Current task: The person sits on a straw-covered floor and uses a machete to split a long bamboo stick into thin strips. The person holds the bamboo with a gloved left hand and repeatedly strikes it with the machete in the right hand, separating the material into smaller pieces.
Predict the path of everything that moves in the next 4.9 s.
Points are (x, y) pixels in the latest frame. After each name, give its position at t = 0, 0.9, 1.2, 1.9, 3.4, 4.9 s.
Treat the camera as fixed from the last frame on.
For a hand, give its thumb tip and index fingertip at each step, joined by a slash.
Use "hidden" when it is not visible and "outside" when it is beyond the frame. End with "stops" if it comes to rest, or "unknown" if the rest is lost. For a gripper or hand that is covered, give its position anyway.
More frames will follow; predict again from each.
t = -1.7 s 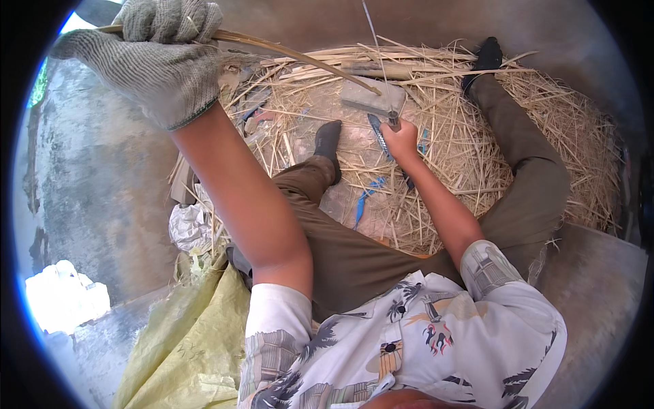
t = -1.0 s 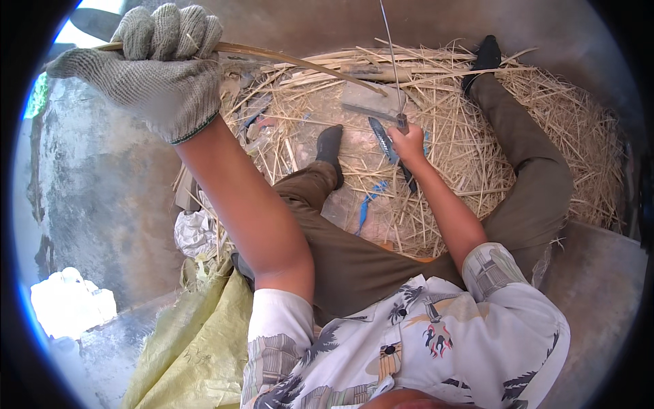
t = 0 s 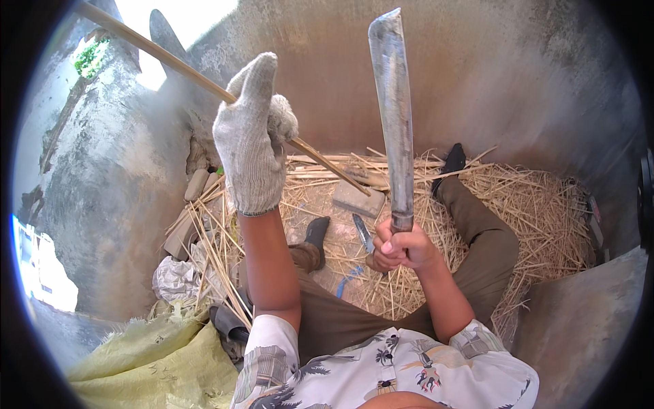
long bamboo strip: (220, 93) (323, 105) (313, 104) (190, 118) (253, 188) (315, 216)
machete with wooden handle: (396, 143) (424, 130) (406, 135) (364, 176) (397, 245) (420, 236)
left hand: (261, 68)/(270, 68) (413, 145)/(400, 130) (394, 121)/(382, 119) (241, 79)/(259, 90) (114, 168)/(167, 126) (177, 153)/(245, 153)
right hand: (389, 248)/(403, 246) (400, 278)/(417, 271) (388, 281)/(408, 274) (355, 264)/(379, 265) (388, 264)/(396, 265) (402, 252)/(411, 253)

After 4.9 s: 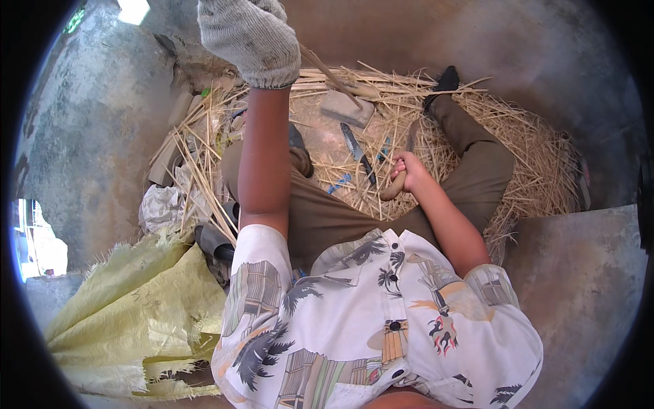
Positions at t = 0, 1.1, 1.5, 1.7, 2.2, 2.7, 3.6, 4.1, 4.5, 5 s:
long bamboo strip: (310, 55) (361, 46) (349, 40) (357, 50) (351, 42) (344, 47) (305, 38) (332, 40) (348, 54) (331, 58)
machete with wooden handle: (411, 143) (399, 147) (398, 147) (400, 146) (398, 147) (398, 147) (374, 107) (399, 108) (359, 105) (376, 90)
left hand: outside/(246, 3) outside/(308, 12) outside/(300, 21) outside/(312, 23) outside/(298, 23) outside/(289, 24) (140, 5)/(230, 15) outside/(286, 20) outside/(293, 31) outside/(276, 22)
right hand: (393, 158)/(401, 159) (385, 160)/(394, 162) (385, 162)/(393, 163) (386, 160)/(393, 162) (385, 161)/(393, 162) (385, 162)/(393, 163) (374, 152)/(381, 164) (387, 147)/(394, 158) (370, 155)/(377, 165) (384, 156)/(392, 168)

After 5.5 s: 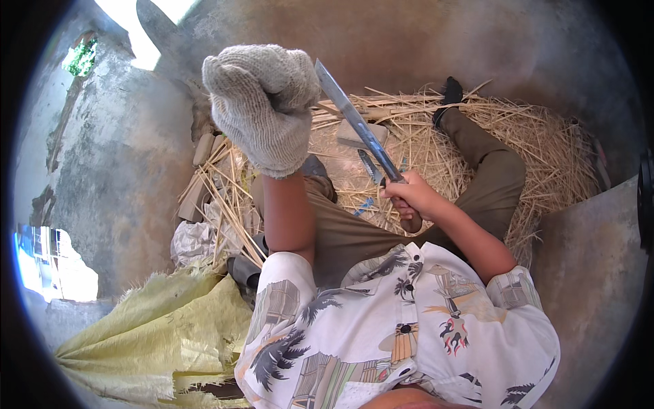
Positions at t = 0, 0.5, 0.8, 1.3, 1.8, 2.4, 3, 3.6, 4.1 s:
long bamboo strip: (325, 107) (323, 115) (315, 113) hidden hidden hidden hidden (303, 48) (312, 82)
machete with wooden handle: (366, 135) (363, 140) (380, 111) (366, 135) (367, 135) (372, 140) (373, 145) (368, 124) (390, 128)
left hand: (266, 79)/(261, 69) (189, 87)/(267, 99) (188, 90)/(263, 101) (188, 92)/(265, 101) (187, 91)/(268, 99) (183, 94)/(264, 96) (213, 78)/(272, 89) (324, 35)/(324, 74) (217, 50)/(250, 91)
right hand: (387, 189)/(396, 198) (380, 181)/(389, 189) (381, 174)/(391, 183) (380, 185)/(394, 189) (378, 177)/(388, 185) (382, 176)/(389, 184) (382, 171)/(390, 179) (375, 155)/(381, 160) (388, 161)/(391, 168)

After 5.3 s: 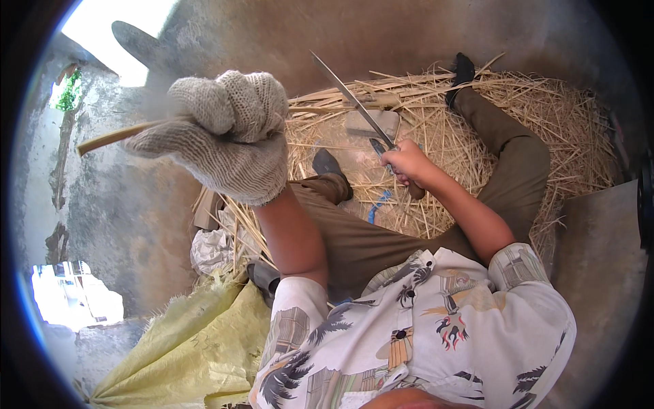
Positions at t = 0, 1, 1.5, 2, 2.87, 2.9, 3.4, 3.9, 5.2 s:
long bamboo strip: (295, 109) (314, 108) (312, 104) (343, 95) (281, 119) (276, 124) (281, 116) (294, 104) (271, 114)
machete with wooden handle: (368, 118) (391, 137) (378, 104) (377, 118) (357, 120) (357, 120) (345, 124) (358, 110) (378, 136)
left hand: (134, 155)/(218, 132) (157, 129)/(235, 123) (161, 115)/(237, 113) (232, 82)/(282, 98) (101, 180)/(187, 164) (97, 190)/(179, 173) (119, 155)/(185, 141) (130, 139)/(203, 126) (111, 149)/(172, 137)
right hand: (383, 160)/(394, 164) (387, 155)/(395, 158) (386, 146)/(393, 152) (386, 154)/(390, 159) (383, 163)/(390, 167) (380, 166)/(388, 171) (377, 163)/(384, 164) (381, 151)/(389, 155) (396, 171)/(403, 175)

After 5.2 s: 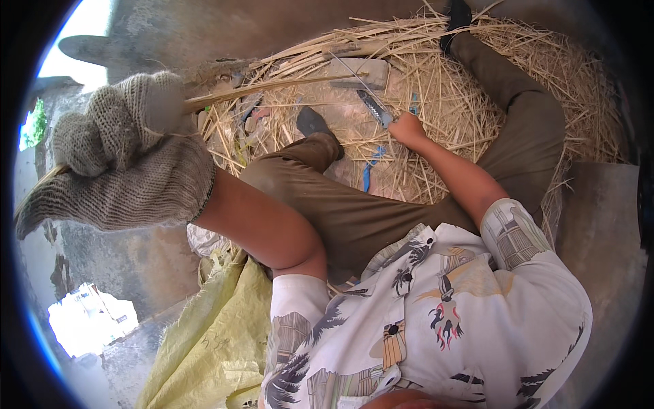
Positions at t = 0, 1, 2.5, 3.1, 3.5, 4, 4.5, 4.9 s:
long bamboo strip: (209, 99) (203, 91) (226, 80) (225, 156) (224, 146) (223, 133) (218, 120) (197, 110)
machete with wooden handle: (366, 87) (343, 79) (335, 68) (361, 55) (328, 63) (335, 52) (329, 57) (295, 60)
left hand: (46, 227)/(92, 183) (36, 217)/(79, 169) (57, 256)/(115, 205) (116, 389)/(138, 357) (111, 388)/(133, 358) (115, 387)/(135, 357) (122, 397)/(133, 354) (110, 383)/(128, 346)
right hand: (389, 125)/(397, 127) (370, 113)/(377, 114) (373, 101)/(378, 100) (397, 89)/(402, 88) (388, 81)/(393, 76) (393, 78)/(396, 74) (385, 82)/(386, 76) (380, 83)/(386, 77)

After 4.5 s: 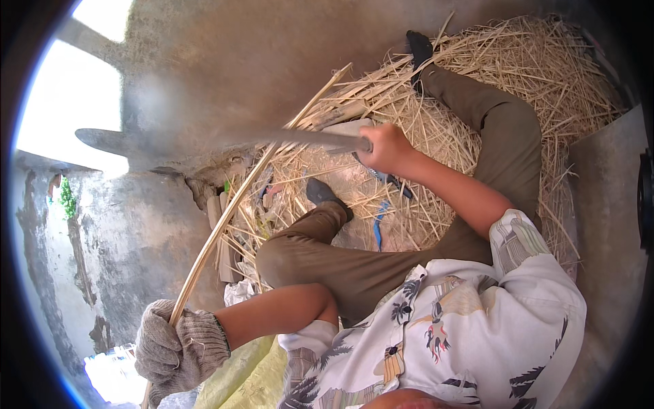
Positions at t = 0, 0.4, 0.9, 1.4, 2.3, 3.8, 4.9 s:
long bamboo strip: (225, 218) (208, 215) (211, 218) (203, 213) (205, 236) (230, 240) (219, 241)
machete with wooden handle: (309, 138) (279, 150) (281, 135) (288, 130) (290, 133) (308, 130) (329, 134)
left hand: (158, 407)/(173, 378) (151, 393)/(171, 370) (157, 397)/(175, 381) (160, 406)/(179, 376) (144, 390)/(173, 360) (157, 408)/(179, 386) (138, 386)/(167, 359)
right hand: (360, 148)/(361, 142) (353, 153)/(358, 145) (351, 147)/(358, 142) (354, 152)/(360, 149) (364, 149)/(368, 143) (372, 138)/(376, 134) (372, 159)/(380, 159)

